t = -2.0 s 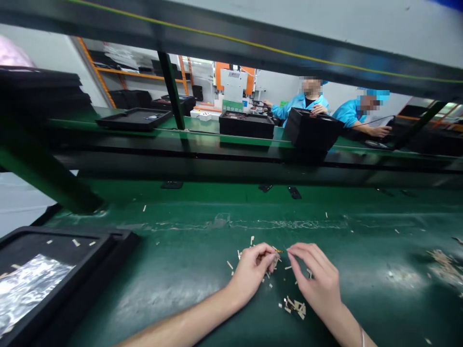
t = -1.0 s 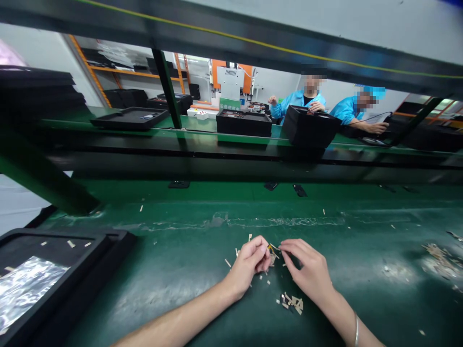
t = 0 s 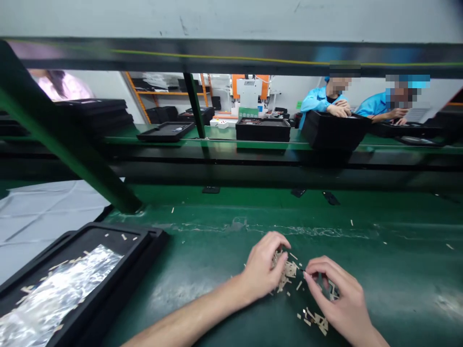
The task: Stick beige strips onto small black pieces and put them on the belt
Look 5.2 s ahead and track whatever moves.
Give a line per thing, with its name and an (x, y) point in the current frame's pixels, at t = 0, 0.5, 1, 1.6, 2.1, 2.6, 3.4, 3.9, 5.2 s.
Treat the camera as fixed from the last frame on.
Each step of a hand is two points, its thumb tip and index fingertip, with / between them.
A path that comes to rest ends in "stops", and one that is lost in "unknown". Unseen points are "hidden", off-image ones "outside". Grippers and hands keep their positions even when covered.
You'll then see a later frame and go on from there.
flat black plastic piece: (211, 190) (222, 189) (233, 194) (307, 292) (297, 280) (294, 278) (290, 277) stops
left hand: (286, 253)/(291, 250) (219, 194)/(219, 188) (230, 195)/(225, 194) (296, 286)/(293, 283) (297, 286)/(287, 287) (299, 288)/(287, 285) stops
right hand: (310, 275)/(310, 281) (307, 275)/(302, 279) (305, 280)/(299, 285) (307, 276)/(307, 282) (300, 277)/(303, 282) (300, 277)/(301, 284) (300, 277)/(302, 284) stops

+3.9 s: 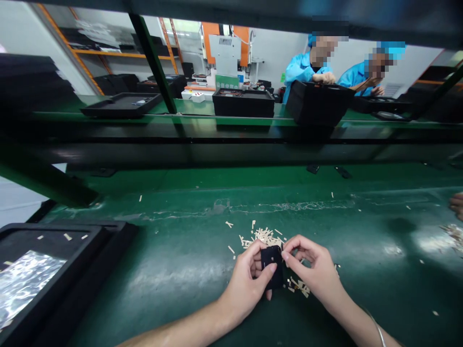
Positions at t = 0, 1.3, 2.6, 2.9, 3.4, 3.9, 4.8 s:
left hand: (281, 263)/(271, 262) (281, 265)/(272, 263) (285, 273)/(273, 241) (278, 269)/(274, 236) (271, 269)/(276, 239) (271, 269)/(279, 241) (271, 263)/(273, 230)
right hand: (283, 252)/(285, 258) (282, 250)/(284, 256) (282, 255)/(288, 259) (281, 260)/(285, 264) (281, 266)/(284, 266) (280, 262)/(281, 260) (279, 251)/(283, 260)

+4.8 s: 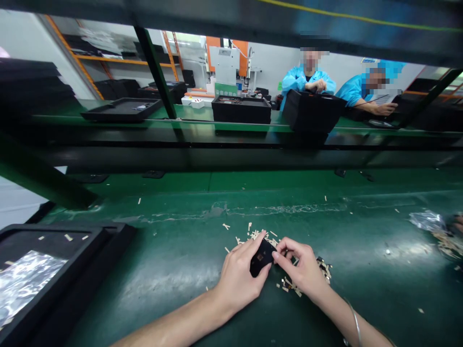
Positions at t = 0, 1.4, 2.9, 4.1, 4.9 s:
flat black plastic piece: (263, 257) (251, 185) (300, 173) stops
left hand: (267, 263)/(268, 231) (249, 190)/(247, 191) (273, 243)/(278, 243) (275, 242)/(274, 252) (277, 243)/(273, 258)
right hand: (273, 251)/(278, 260) (292, 254)/(288, 253) (281, 238)/(282, 241) (280, 238)/(279, 241) (281, 248)/(273, 250)

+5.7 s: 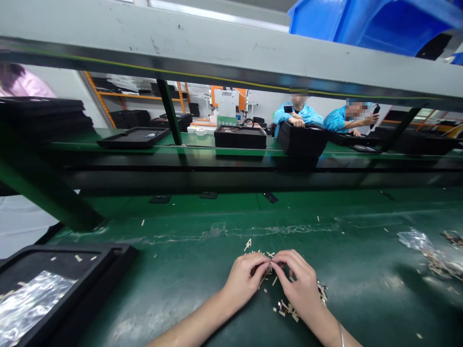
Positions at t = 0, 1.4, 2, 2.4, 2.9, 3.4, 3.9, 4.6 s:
flat black plastic piece: (160, 199) (160, 199) (160, 199) (160, 199) (160, 199) (186, 199) (200, 198) (261, 274)
left hand: (270, 263)/(275, 271) (268, 259)/(273, 272) (268, 262)/(269, 278) (268, 255)/(264, 270) (271, 263)/(268, 271) (212, 200)/(211, 194) (204, 197)/(200, 198) (266, 268)/(256, 268)
right hand: (276, 263)/(273, 264) (277, 265)/(270, 262) (278, 263)/(274, 266) (279, 261)/(271, 258) (276, 271)/(272, 275) (279, 269)/(275, 273) stops

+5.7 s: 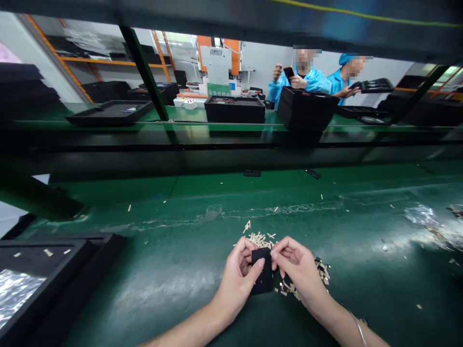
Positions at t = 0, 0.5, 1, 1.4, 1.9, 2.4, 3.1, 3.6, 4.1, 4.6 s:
flat black plastic piece: (262, 270) (262, 269) (263, 270) (263, 269) (267, 276) (264, 261) (262, 262) (260, 260) (264, 262) (208, 183)
left hand: (268, 258)/(257, 259) (267, 257)/(256, 259) (267, 257)/(255, 258) (268, 257)/(255, 256) (271, 264)/(259, 255) (268, 270)/(267, 241) (257, 266)/(273, 249) (262, 267)/(267, 240) (272, 275)/(273, 244) (198, 172)/(197, 171)
right hand: (270, 250)/(274, 257) (269, 251)/(275, 257) (268, 250)/(274, 255) (271, 247)/(274, 252) (273, 258)/(277, 259) (271, 261)/(277, 264) (270, 262)/(275, 263) (262, 267)/(268, 254) (271, 266)/(273, 248) (275, 239)/(275, 243)

